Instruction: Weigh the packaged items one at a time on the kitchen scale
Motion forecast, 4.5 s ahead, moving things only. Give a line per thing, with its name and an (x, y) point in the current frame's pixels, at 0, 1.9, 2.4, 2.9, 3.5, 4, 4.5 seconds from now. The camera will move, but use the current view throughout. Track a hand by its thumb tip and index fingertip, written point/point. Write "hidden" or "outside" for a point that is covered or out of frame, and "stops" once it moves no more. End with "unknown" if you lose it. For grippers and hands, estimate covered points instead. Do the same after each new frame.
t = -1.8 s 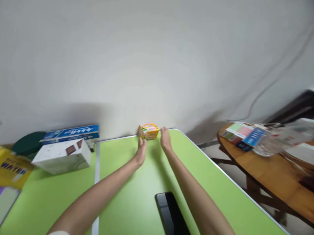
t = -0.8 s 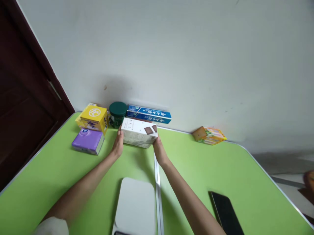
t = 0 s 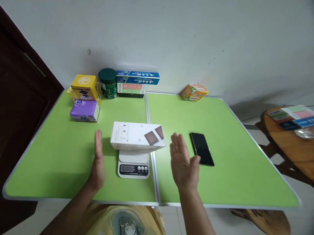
white box with brown squares: (137, 136) (234, 123) (242, 86) (223, 85) (223, 89) stops
blue toothpaste box: (138, 77) (138, 77) (138, 77) (138, 77) (138, 77) (138, 77) (144, 83)
left hand: (96, 150)/(96, 132) (238, 132)/(208, 115) (253, 73)/(253, 75) (230, 76)/(233, 77) (170, 114)/(171, 114) (125, 81)/(119, 76) (127, 84)/(120, 76)
right hand: (198, 154)/(177, 135) (303, 132)/(263, 117) (290, 82)/(272, 81) (250, 81)/(247, 81) (183, 116)/(172, 111) (162, 78)/(158, 81) (165, 77)/(164, 83)

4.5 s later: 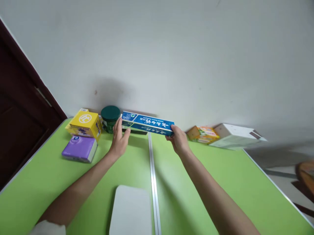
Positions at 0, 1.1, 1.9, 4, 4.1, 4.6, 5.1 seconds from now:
blue toothpaste box: (147, 124) (133, 202) (132, 203) (227, 148) (224, 149) stops
right hand: (170, 123)/(169, 128) outside/(173, 205) outside/(169, 208) (263, 146)/(260, 145) (254, 148)/(248, 145) (164, 137)/(159, 135) (150, 122)/(150, 121)

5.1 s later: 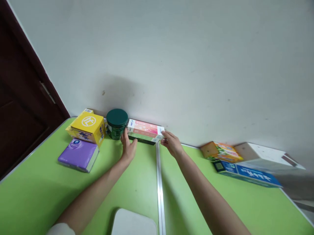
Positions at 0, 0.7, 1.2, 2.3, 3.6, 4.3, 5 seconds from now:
pink toothpaste box: (146, 129) (152, 195) outside outside (259, 173) stops
light green toothpaste box: (143, 136) (143, 136) (143, 136) (143, 136) (143, 136) (143, 133) (141, 233)
left hand: (136, 140)/(127, 128) (119, 225)/(114, 183) outside/(81, 230) outside (191, 215)/(182, 202) (131, 144)/(124, 133) (103, 233)/(109, 202)
right hand: (161, 132)/(160, 132) (183, 212)/(178, 193) outside outside (257, 175)/(254, 172) (157, 136)/(158, 138) outside

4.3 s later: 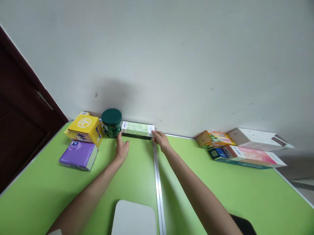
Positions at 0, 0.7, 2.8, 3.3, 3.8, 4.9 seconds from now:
light green toothpaste box: (138, 129) (139, 215) (254, 147) (259, 153) stops
black and silver R&O box: (137, 136) (137, 136) (137, 136) (137, 136) (137, 136) (127, 232)
left hand: (128, 140)/(121, 130) (103, 218)/(108, 193) unknown
right hand: (152, 131)/(153, 132) (170, 234)/(165, 218) outside (299, 168)/(300, 162) (151, 148)/(148, 137) outside/(142, 229)

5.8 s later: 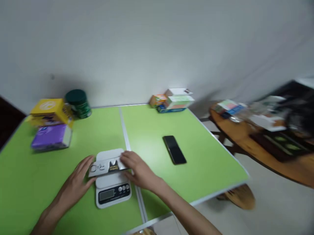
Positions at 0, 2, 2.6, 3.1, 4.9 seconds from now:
black and silver R&O box: (109, 166) (183, 95) stops
purple tissue pack: (52, 137) (52, 137) (52, 137) (65, 142) (173, 134)
left hand: (93, 175)/(94, 157) (128, 157)/(133, 151) (53, 150)/(46, 143) (41, 153)/(51, 145) (179, 143)/(171, 130)
right hand: (124, 173)/(119, 159) (171, 101)/(173, 95) (90, 144)/(88, 142) (68, 144)/(71, 135) (190, 139)/(189, 129)

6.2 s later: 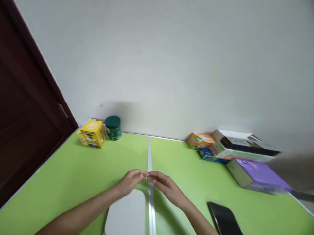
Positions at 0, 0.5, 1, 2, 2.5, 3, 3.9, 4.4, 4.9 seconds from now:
dark green jar: (113, 127) (114, 127) (122, 129) (119, 201) (119, 201) (179, 171) (191, 135) (188, 137) (188, 137)
left hand: (146, 172)/(150, 173) (115, 137)/(109, 130) unknown
right hand: (153, 179)/(147, 174) (113, 133)/(119, 123) (117, 137)/(128, 123) outside/(152, 193) outside/(154, 196) (172, 188)/(191, 161) (190, 141)/(200, 136) (149, 169)/(145, 164) (97, 130)/(100, 127)

